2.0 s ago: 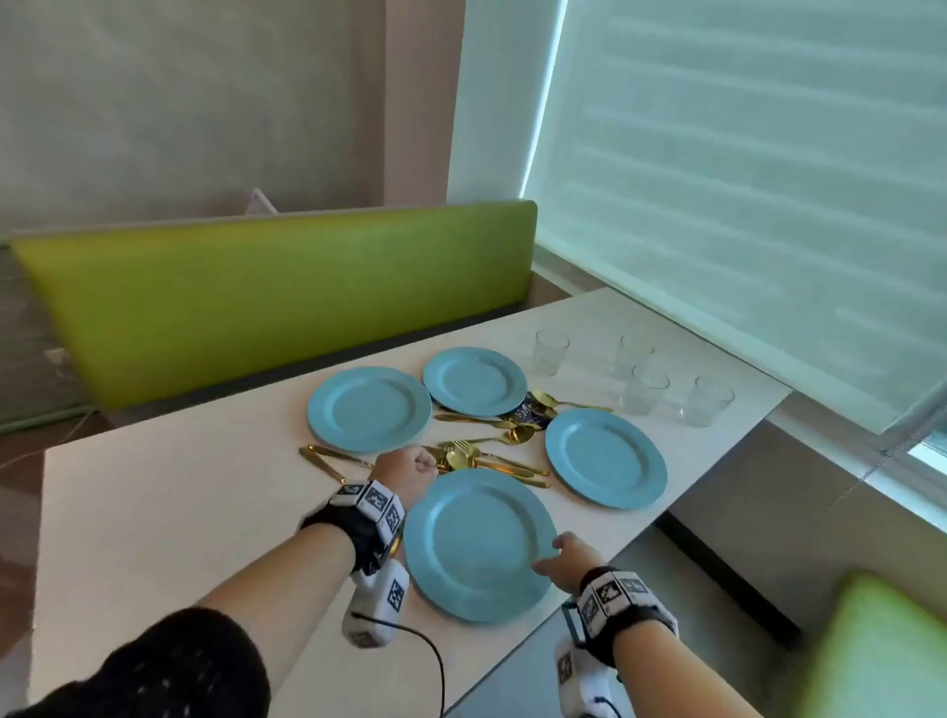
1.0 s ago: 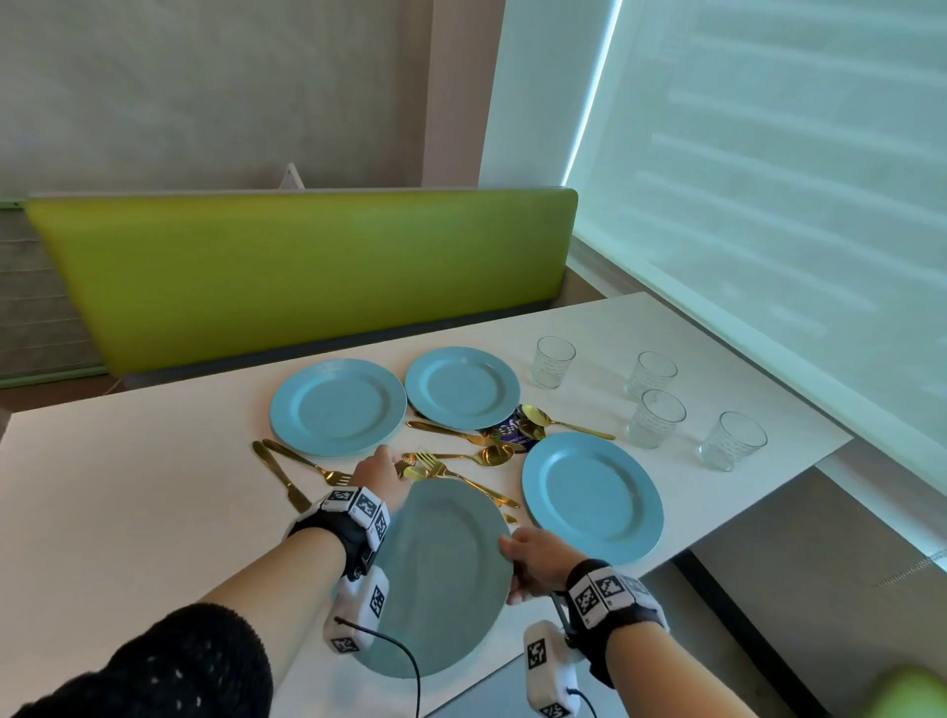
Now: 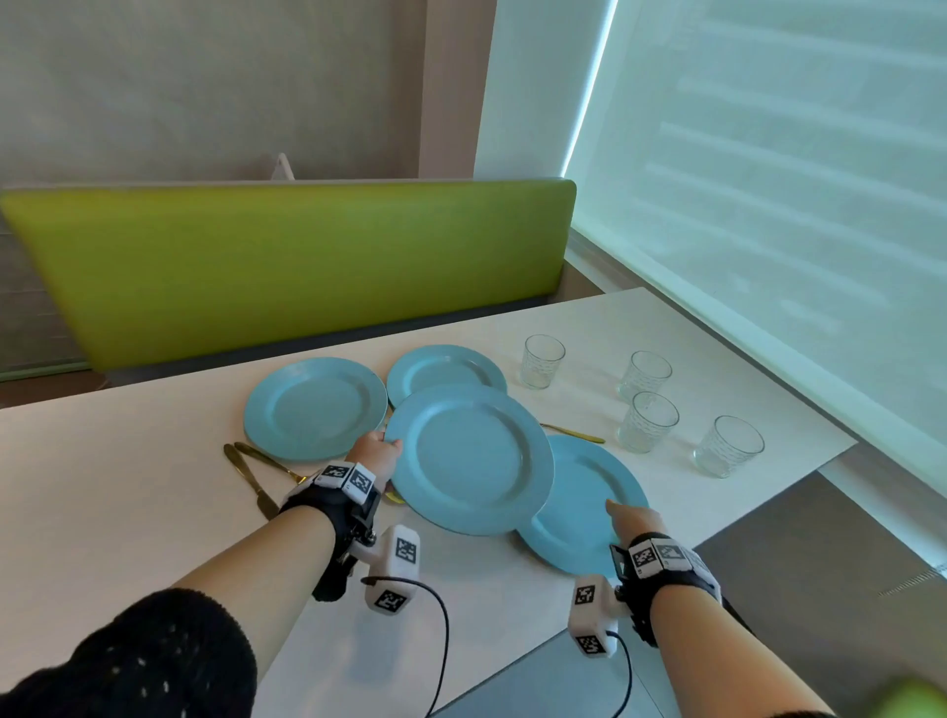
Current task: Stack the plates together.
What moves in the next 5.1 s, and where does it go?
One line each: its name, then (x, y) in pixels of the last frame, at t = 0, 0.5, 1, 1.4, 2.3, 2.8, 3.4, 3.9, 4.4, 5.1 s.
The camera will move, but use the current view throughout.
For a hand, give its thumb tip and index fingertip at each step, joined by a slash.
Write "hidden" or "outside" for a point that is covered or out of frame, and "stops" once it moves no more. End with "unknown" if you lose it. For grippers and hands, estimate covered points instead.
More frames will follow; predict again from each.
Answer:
light blue plate: (469, 457) (484, 459) (509, 458) (470, 452) (424, 409) (440, 408) (387, 384) (381, 372) (398, 365) (371, 365)
light blue plate: (582, 503) (587, 503) (609, 474) (523, 458) hidden hidden hidden hidden hidden hidden
light blue plate: (315, 409) (315, 409) (315, 409) (315, 409) (315, 409) (315, 409) (296, 390) (346, 380) hidden hidden
left hand: (400, 444)/(409, 444) (414, 444)/(418, 447) (437, 438)/(439, 446) (387, 429)/(393, 436) (275, 389)/(266, 407) (267, 418)/(278, 419) (217, 368)/(223, 379) (261, 364)/(278, 365) (311, 344)/(330, 356) (286, 349)/(297, 372)
right hand: (608, 503)/(610, 520) (626, 529)/(621, 555) (664, 477)/(644, 504) (590, 451)/(578, 474) (491, 379)/(483, 399) (503, 375)/(494, 395) (460, 354)/(452, 371) (456, 345)/(446, 363) (466, 349)/(459, 366) (495, 387)/(514, 393)

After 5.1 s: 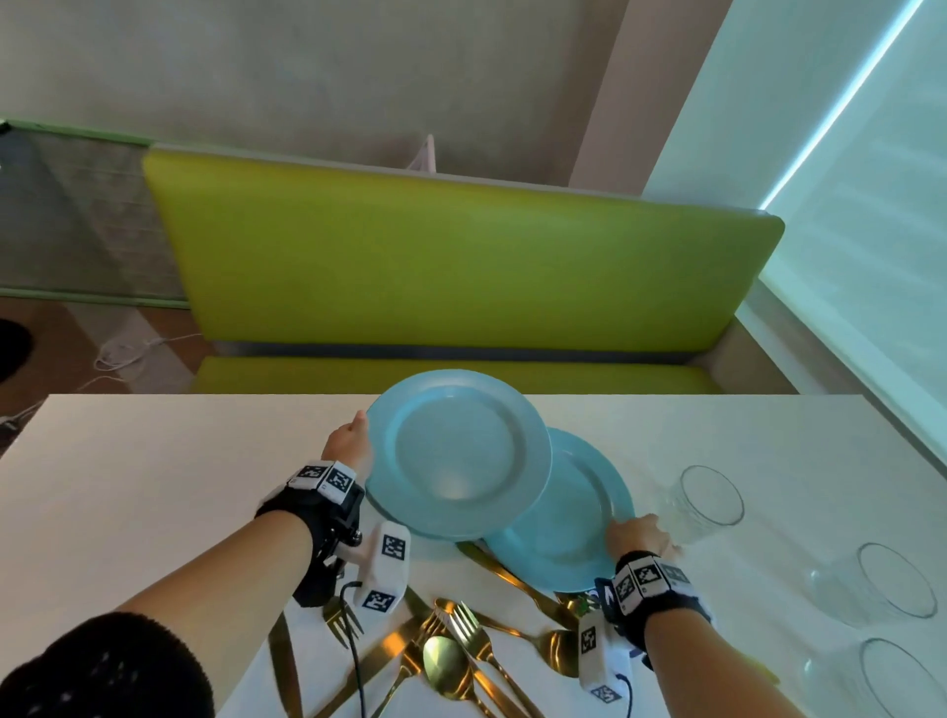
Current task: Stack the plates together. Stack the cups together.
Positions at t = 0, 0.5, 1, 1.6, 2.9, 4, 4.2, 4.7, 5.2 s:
light blue plate: (457, 452) (478, 462) (453, 473) (251, 526) (130, 543) (121, 491) (119, 491) stops
light blue plate: (558, 508) (566, 494) (492, 511) hidden hidden hidden hidden hidden hidden
left hand: (357, 412)/(367, 436) (377, 415)/(389, 438) (323, 422)/(348, 446) (80, 461)/(116, 466) outside/(20, 517) outside/(2, 477) (15, 461)/(13, 444) (344, 482)/(361, 469) (569, 479)/(572, 474)
right hand: (617, 522)/(641, 534) (630, 487)/(629, 500) (596, 478)/(579, 491) (320, 555)/(310, 551) (184, 527)/(156, 566) (169, 477)/(174, 501) (217, 518)/(260, 489) (538, 675)/(524, 684) (711, 581)/(735, 580)

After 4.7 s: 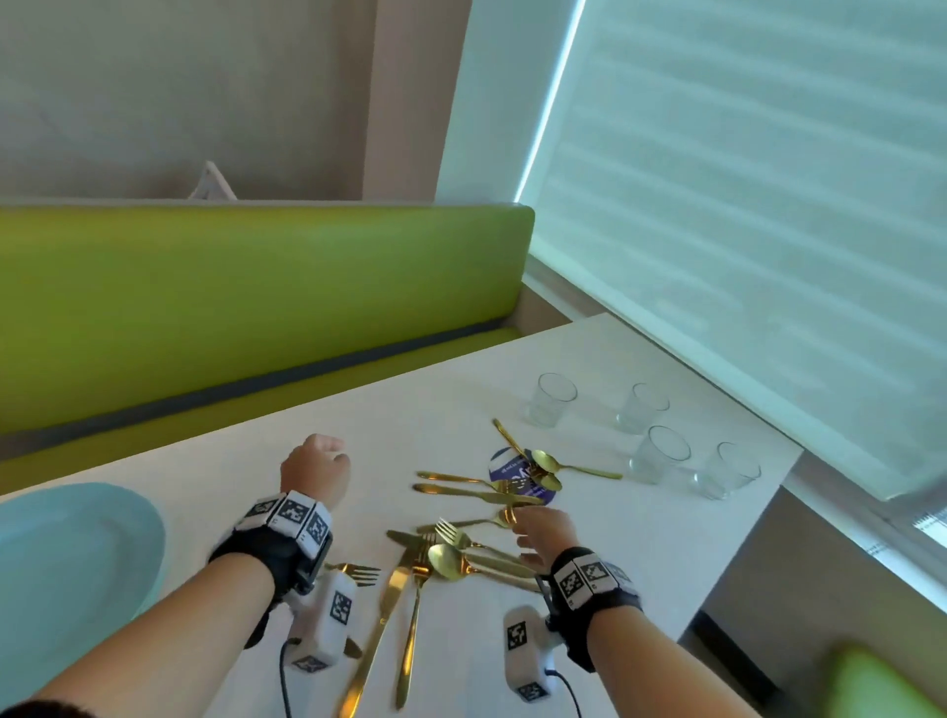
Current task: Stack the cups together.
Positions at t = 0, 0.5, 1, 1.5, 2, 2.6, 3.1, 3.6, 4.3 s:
clear drinking glass: (550, 400) (550, 400) (550, 401) (547, 400) (588, 415) (581, 414) (561, 419) (479, 498) outside
clear drinking glass: (658, 454) (658, 454) (658, 454) (658, 454) (658, 454) (657, 460) (650, 453) (567, 488) (219, 703)
left hand: (334, 456)/(336, 447) (482, 401)/(481, 400) (482, 387)/(479, 387) (539, 396)/(508, 385) (626, 418)/(590, 409) (618, 413)/(574, 404) (595, 421)/(556, 410) (529, 508)/(473, 484) outside
right hand: (514, 517)/(511, 521) (576, 436)/(586, 433) (541, 419)/(563, 397) (538, 417)/(553, 397) (581, 448)/(586, 427) (642, 474)/(674, 467) (633, 463)/(660, 454) (545, 515)/(571, 486) outside/(245, 668)

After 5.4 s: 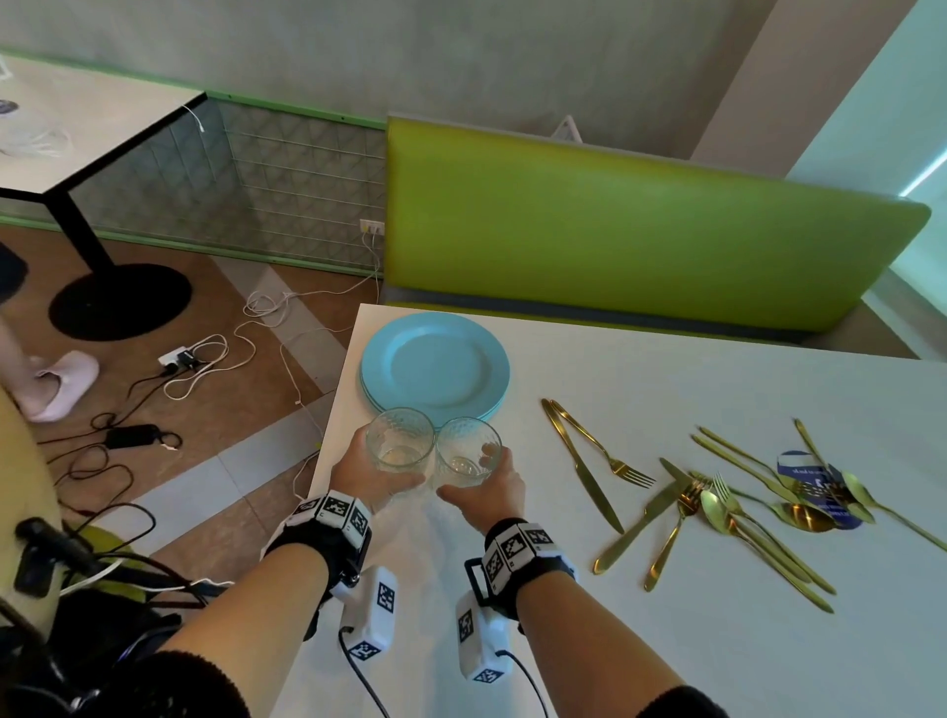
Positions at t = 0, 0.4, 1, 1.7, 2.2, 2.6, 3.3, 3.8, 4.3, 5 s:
clear drinking glass: (400, 449) (396, 438) (397, 428) stops
clear drinking glass: (466, 456) (461, 445) (461, 434) stops
left hand: (430, 480)/(392, 430) (419, 469)/(378, 426) (437, 460)/(348, 405) (762, 389)/(730, 355) (901, 388)/(887, 383) (894, 399)/(882, 395) outside/(943, 426) outside outside outside
right hand: (441, 487)/(483, 448) (442, 477)/(481, 437) (464, 478)/(508, 424) (849, 492)/(861, 480) outside outside outside outside outside outside

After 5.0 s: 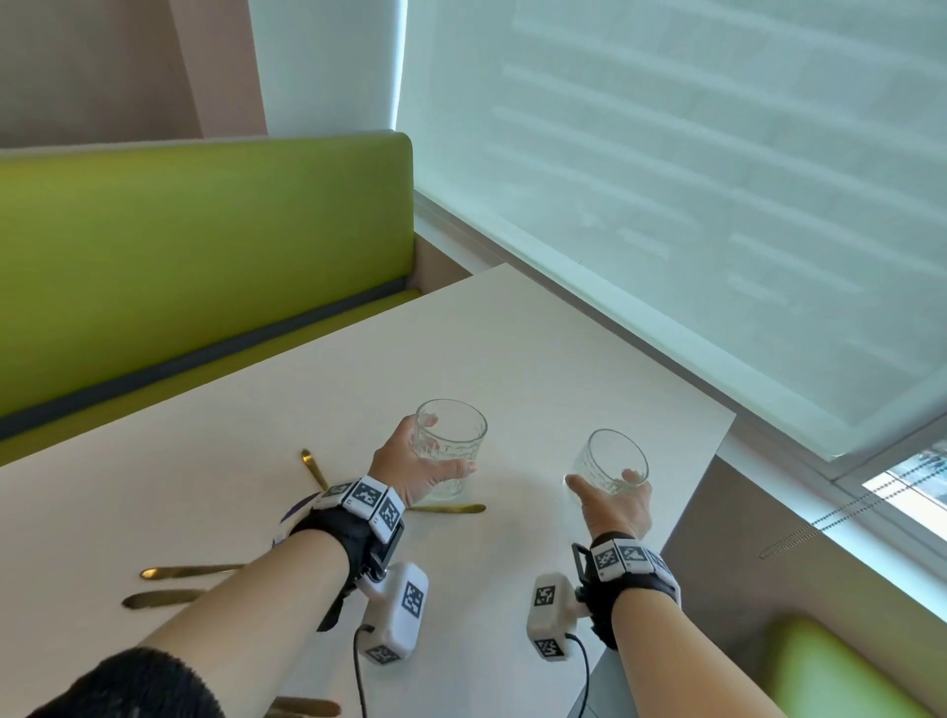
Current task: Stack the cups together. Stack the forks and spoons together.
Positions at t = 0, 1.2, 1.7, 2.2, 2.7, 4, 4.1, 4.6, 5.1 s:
clear drinking glass: (607, 466) outside outside outside outside hidden hidden hidden hidden
right hand: (575, 476)/(620, 473) outside unknown

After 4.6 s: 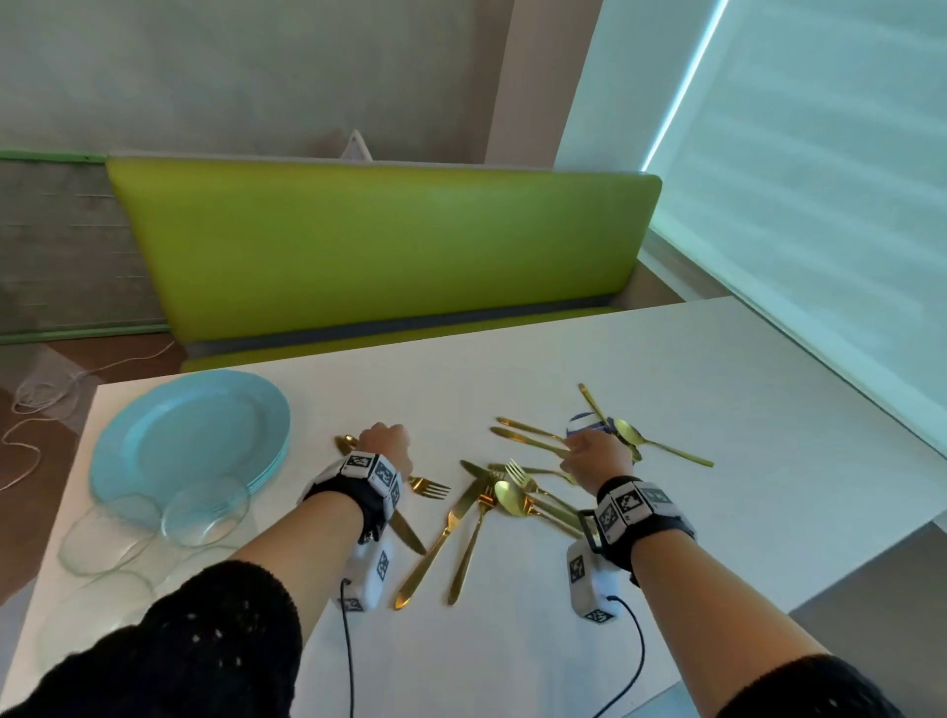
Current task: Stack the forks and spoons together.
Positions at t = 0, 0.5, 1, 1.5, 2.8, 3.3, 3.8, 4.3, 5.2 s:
gold fork: (407, 480) (403, 472) (434, 416) (448, 408) (454, 427) (423, 430) (417, 442) (433, 434) (458, 412)
gold fork: (542, 494) (542, 494) (542, 494) (542, 491) (456, 427) (425, 429) (417, 441) (433, 432) (459, 410)
gold fork: (473, 536) (473, 536) (473, 536) (473, 536) (473, 536) (476, 532) (462, 469) (434, 442) (459, 411)
left hand: (398, 452)/(400, 438) (392, 456)/(400, 456) (427, 416)/(432, 419) (447, 413)/(450, 413) (453, 441)/(464, 435) (426, 430)/(432, 436) (415, 446)/(426, 451) (436, 438)/(444, 444) (456, 414)/(466, 411)
right hand: (570, 462)/(565, 444) (570, 461)/(564, 450) (567, 482)/(556, 472) (557, 484)/(555, 484) (469, 434)/(474, 441) (486, 510)/(499, 517) (466, 465)/(469, 480) (440, 437)/(444, 447) (556, 432)/(555, 435)

